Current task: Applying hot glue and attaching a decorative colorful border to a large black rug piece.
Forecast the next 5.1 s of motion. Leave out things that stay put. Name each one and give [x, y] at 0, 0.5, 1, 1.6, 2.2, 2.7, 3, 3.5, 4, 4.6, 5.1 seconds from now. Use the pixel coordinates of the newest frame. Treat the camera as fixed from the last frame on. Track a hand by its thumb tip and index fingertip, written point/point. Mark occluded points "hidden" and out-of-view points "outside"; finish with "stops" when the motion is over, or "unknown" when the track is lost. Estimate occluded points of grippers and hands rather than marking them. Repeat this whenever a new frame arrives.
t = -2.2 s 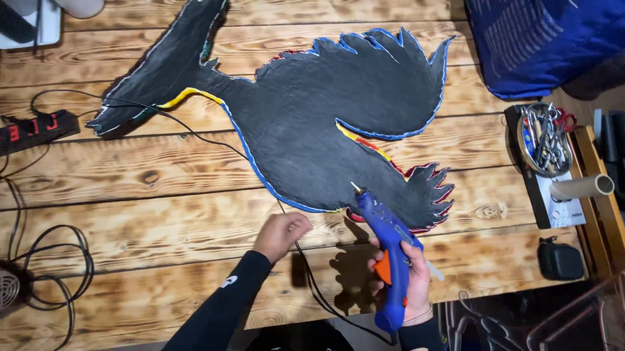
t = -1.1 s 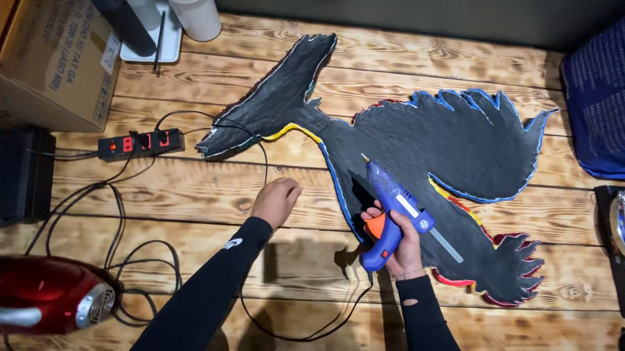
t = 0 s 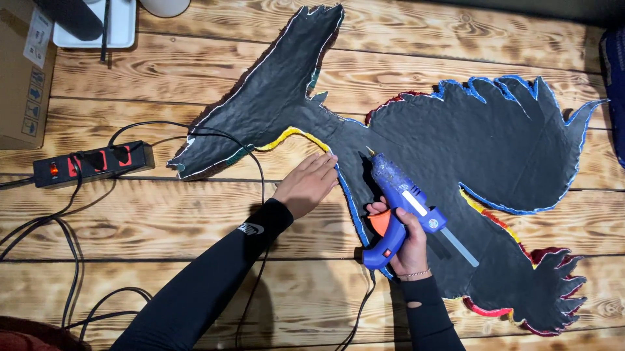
blue hot glue gun: [402, 200] [402, 198] [401, 197] [401, 198] [398, 197] [389, 186] [363, 167] [342, 146] [338, 141] stops
left hand: [334, 185]/[331, 174] [327, 173]/[318, 167] [322, 173]/[320, 164] [314, 174]/[317, 161] [292, 162]/[283, 160] [288, 163]/[285, 158] [291, 161]/[286, 156] [274, 155]/[267, 148] [272, 154]/[266, 138] stops
right hand: [400, 210]/[382, 198] [401, 210]/[381, 198] [399, 210]/[379, 198] [400, 211]/[379, 198] [397, 210]/[377, 198] [389, 199]/[368, 188] [357, 177]/[344, 172] [340, 154]/[328, 156] [335, 151]/[325, 154] [335, 149]/[329, 152] [336, 149]/[329, 150]

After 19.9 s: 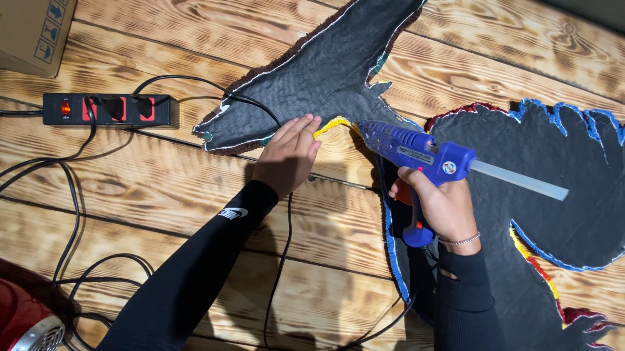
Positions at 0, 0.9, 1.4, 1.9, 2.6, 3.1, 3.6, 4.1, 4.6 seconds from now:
blue hot glue gun: [414, 157] [416, 159] [419, 160] [430, 159] [443, 167] [449, 166] [453, 165] [460, 169] [462, 170]
left hand: [319, 143]/[316, 121] [318, 144]/[316, 122] [318, 143]/[316, 122] [318, 143]/[315, 122] [319, 143]/[315, 122] [334, 140]/[330, 134] [360, 129]/[364, 112] [351, 116]/[356, 110] [358, 110]/[354, 106]
right hand: [406, 172]/[402, 171] [408, 172]/[404, 174] [410, 173]/[406, 172] [420, 174]/[414, 168] [445, 178]/[418, 170] [454, 180]/[421, 170] [456, 180]/[423, 169] [464, 183]/[431, 172] [466, 186]/[434, 174]

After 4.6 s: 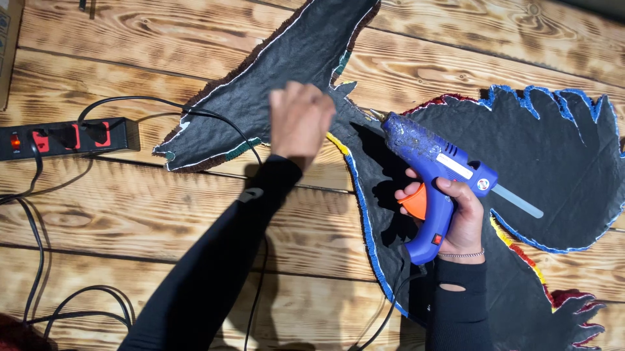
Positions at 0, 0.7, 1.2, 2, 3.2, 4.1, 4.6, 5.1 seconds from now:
blue hot glue gun: [439, 166] [442, 171] [447, 172] [432, 172] [322, 153] [306, 155] stops
black glue gun power cord: [266, 236] [266, 236] [231, 178] [257, 180] [94, 339] stops
left hand: [332, 112]/[328, 108] [279, 119]/[276, 120] [264, 188]/[261, 184] [277, 184]/[272, 180] [208, 131]/[202, 136] [212, 136]/[206, 136] [223, 138]/[217, 138] [221, 134]/[218, 135]
right hand: [444, 182]/[412, 171] [448, 185]/[415, 175] [454, 185]/[420, 174] [439, 187]/[405, 175] [323, 168]/[301, 161] [301, 173]/[287, 163] stops

